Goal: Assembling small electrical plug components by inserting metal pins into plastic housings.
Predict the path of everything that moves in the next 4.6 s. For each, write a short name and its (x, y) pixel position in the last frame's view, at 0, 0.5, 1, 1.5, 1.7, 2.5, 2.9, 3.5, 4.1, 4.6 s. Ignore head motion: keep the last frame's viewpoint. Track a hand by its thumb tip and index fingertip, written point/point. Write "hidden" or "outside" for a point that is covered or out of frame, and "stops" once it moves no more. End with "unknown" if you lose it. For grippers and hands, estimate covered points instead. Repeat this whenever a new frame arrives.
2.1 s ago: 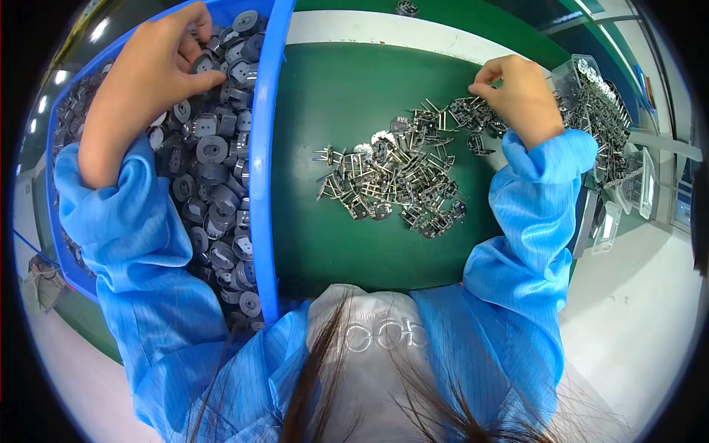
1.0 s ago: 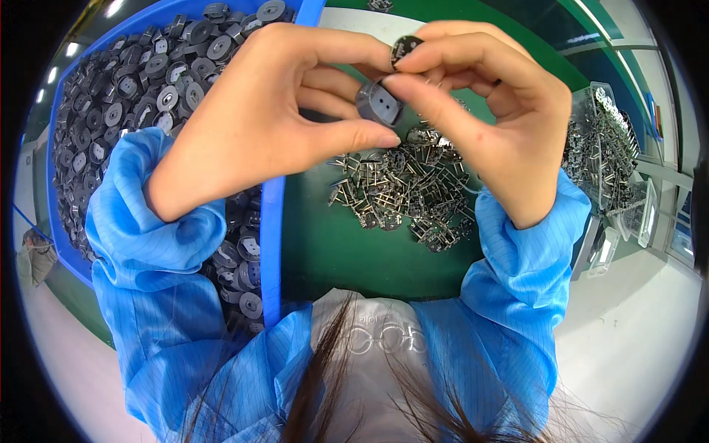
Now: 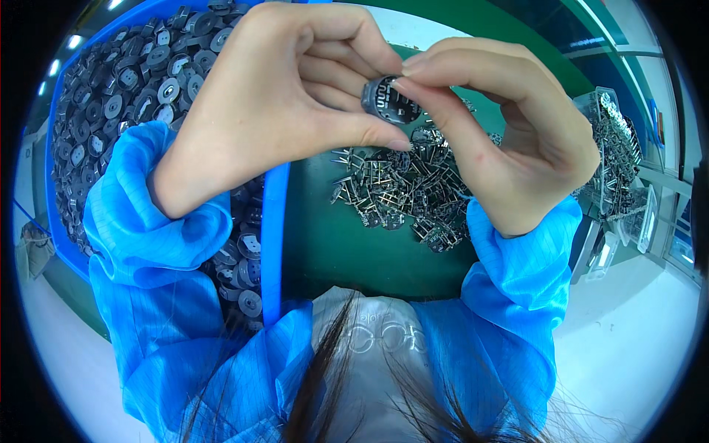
gray plastic plug housing: (387, 99) (390, 89) (395, 89) (390, 81) (388, 74) (392, 54) (481, 25) (457, 18) stops
metal two-pin insert: (399, 99) (400, 87) (416, 70) (394, 79) (396, 74) (395, 71) (481, 25) (457, 18) stops
left hand: (383, 139)/(380, 82) (392, 121)/(375, 69) (384, 124)/(367, 72) (389, 107)/(389, 67) (382, 94)/(388, 57) (380, 66)/(376, 25) (204, 45)/(207, 22) (218, 86)/(225, 55) (268, 74)/(252, 67) (332, 107)/(348, 70)
right hand: (423, 87)/(427, 58) (418, 76)/(422, 47) (443, 51)/(452, 28) (425, 74)/(418, 53) (414, 84)/(412, 37) (399, 70)/outside (493, 22)/(491, 9) (443, 93)/(430, 89) (446, 120)/(434, 103) (462, 110)/(444, 104)

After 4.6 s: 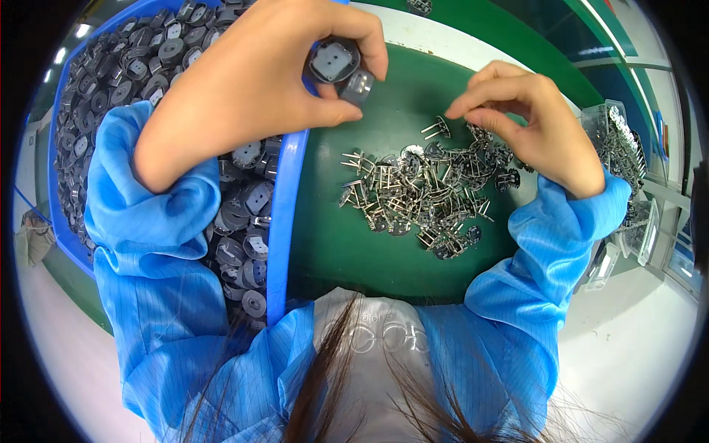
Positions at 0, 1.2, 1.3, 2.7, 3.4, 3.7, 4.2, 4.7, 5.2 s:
gray plastic plug housing: (333, 61) (403, 83) (404, 80) (406, 94) (394, 48) (433, 36) (472, 26) stops
metal two-pin insert: hidden (455, 90) (454, 90) (417, 94) (405, 69) (439, 46) (472, 26) stops
gray plastic plug housing: hidden hidden hidden hidden hidden hidden hidden (284, 21) (406, 66)
metal two-pin insert: (438, 127) (438, 127) (438, 127) (438, 127) (438, 127) (438, 127) (438, 127) (427, 108) (432, 89)
left hand: (349, 111)/(367, 75) (389, 113)/(401, 75) (394, 113)/(405, 72) (389, 120)/(398, 76) (386, 67)/(382, 9) (360, 4)/outside (257, 65)/(255, 44) (282, 34)/outside (399, 33)/(393, 50)
right hand: (476, 119)/(458, 112) (468, 79)/(450, 55) (466, 83)/(451, 58) (426, 88)/(431, 67) (404, 71)/(401, 8) (458, 20)/outside (482, 25)/(490, 10) (429, 107)/(425, 97) (434, 85)/(428, 58)

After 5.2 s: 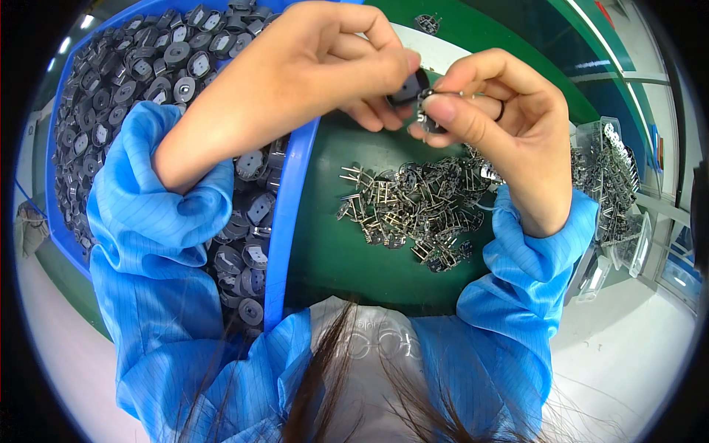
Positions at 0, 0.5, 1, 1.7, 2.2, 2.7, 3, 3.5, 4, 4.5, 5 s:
gray plastic plug housing: (408, 87) (405, 62) (413, 92) (404, 93) (406, 81) (481, 28) (481, 47) (481, 47) (481, 47) (481, 47) hidden
metal two-pin insert: (432, 112) (434, 93) (429, 93) (413, 94) (416, 95) (479, 30) (481, 47) (481, 47) (481, 47) (481, 47) hidden
gray plastic plug housing: hidden hidden hidden hidden hidden hidden hidden hidden (215, 72) (272, 71) (401, 97)
metal two-pin insert: hidden hidden hidden hidden hidden hidden hidden hidden (439, 107) (461, 90) (434, 96)
left hand: (404, 55)/(395, 70) (413, 84)/(429, 47) (395, 125)/(420, 61) (390, 117)/(413, 75) (381, 101)/(414, 65) (366, 9)/outside (230, 43)/(223, 5) (213, 55)/(207, 33) (196, 84)/(196, 54) (285, 82)/(276, 45) (421, 126)/(420, 88)
right hand: (434, 109)/(430, 81) (439, 80)/(432, 60) (438, 79)/(444, 53) (430, 86)/(437, 73) (410, 92)/(402, 34) (489, 29)/(488, 16) (502, 48)/(505, 33) (476, 135)/(476, 124) (453, 121)/(425, 115) (466, 83)/(454, 88) (442, 93)/(444, 78)

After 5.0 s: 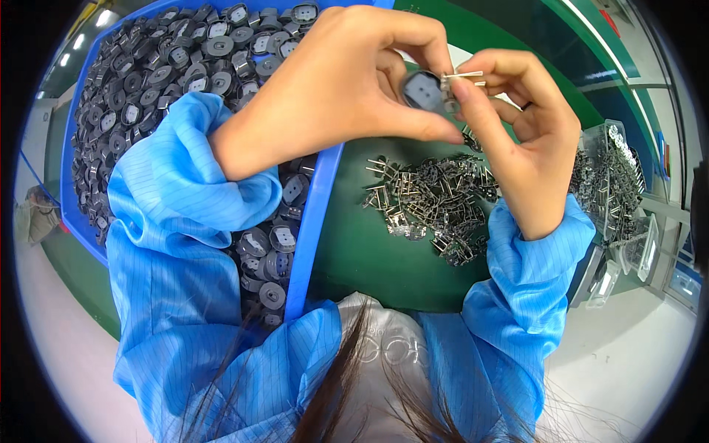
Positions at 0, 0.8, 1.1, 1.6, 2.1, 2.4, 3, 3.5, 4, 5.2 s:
gray plastic plug housing: (423, 92) hidden hidden (433, 63) (447, 99) (443, 115) (439, 112) (447, 86) (443, 46) (443, 33)
metal two-pin insert: (453, 90) (463, 97) (463, 117) (507, 100) (474, 116) (455, 115) (448, 113) (452, 99) (443, 49) (443, 33)
left hand: (441, 118)/(440, 83) (346, 199)/(383, 152) (367, 171)/(391, 155) (482, 85)/(468, 62) (437, 146)/(460, 95) (440, 139)/(448, 88) (445, 137)/(436, 93) (433, 107)/(434, 74) (452, 55)/outside (412, 104)/(448, 85)
right hand: (460, 87)/(461, 74) (467, 93)/(465, 80) (463, 108)/(464, 97) (494, 95)/(489, 60) (481, 108)/(486, 89) (463, 113)/(472, 92) (461, 105)/(466, 91) (448, 98)/(445, 51) (479, 43)/(478, 26) (483, 118)/(474, 102)

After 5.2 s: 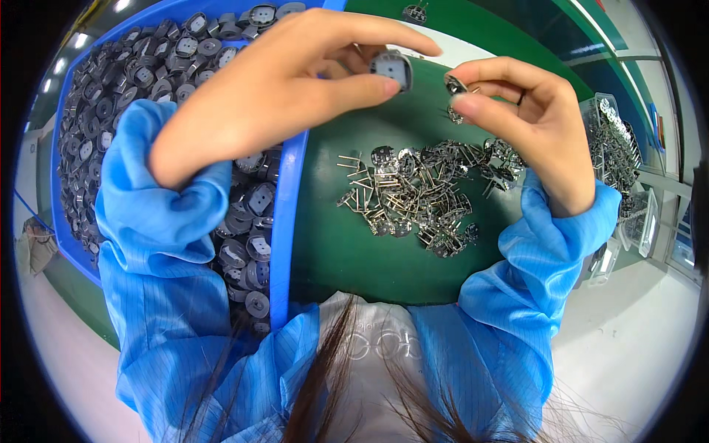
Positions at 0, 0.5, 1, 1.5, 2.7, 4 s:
gray plastic plug housing: (391, 72) (420, 87) (420, 88) (424, 100) (415, 81) (423, 87)
metal two-pin insert: (455, 91) (441, 82) (436, 93) (437, 100) (426, 85) (431, 85)
left hand: (386, 91)/(424, 68) (411, 117)/(431, 69) (422, 116)/(425, 71) (412, 129)/(411, 81) (398, 97)/(408, 60) (411, 107)/(417, 65)
right hand: (464, 101)/(455, 85) (454, 87)/(451, 59) (450, 96)/(448, 71) (447, 90)/(448, 64) (443, 61)/(448, 42) (444, 67)/(450, 43)

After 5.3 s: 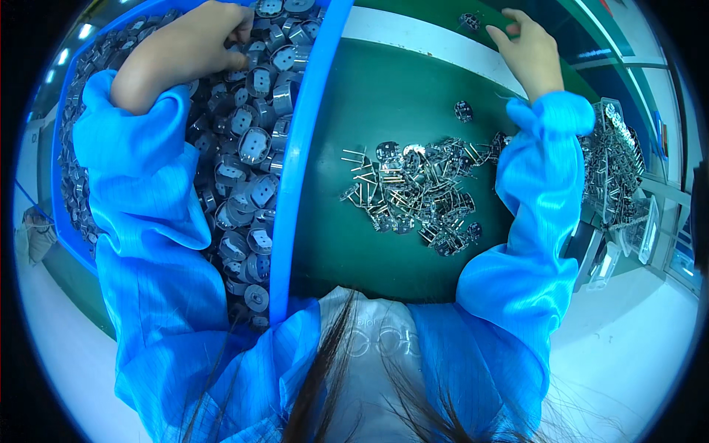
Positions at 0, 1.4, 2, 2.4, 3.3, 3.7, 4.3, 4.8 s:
gray plastic plug housing: hidden (409, 77) (408, 82) (401, 82) (409, 69) (401, 45) (470, 27) (470, 27)
metal two-pin insert: (463, 111) (447, 66) (418, 83) (410, 82) (414, 88) (403, 46) (470, 27) (470, 27)
left hand: (234, 60)/(240, 36) (413, 108)/(427, 65) (400, 109)/(410, 60) (395, 109)/(404, 67) (409, 95)/(414, 37) (397, 69)/outside (240, 12)/outside (248, 55)/(231, 32)
right hand: (492, 30)/(502, 26) (455, 92)/(441, 57) (436, 75)/(440, 55) (434, 71)/(438, 54) (422, 91)/(406, 27) (416, 52)/(409, 11) (490, 34)/(493, 11) (462, 137)/(454, 122)

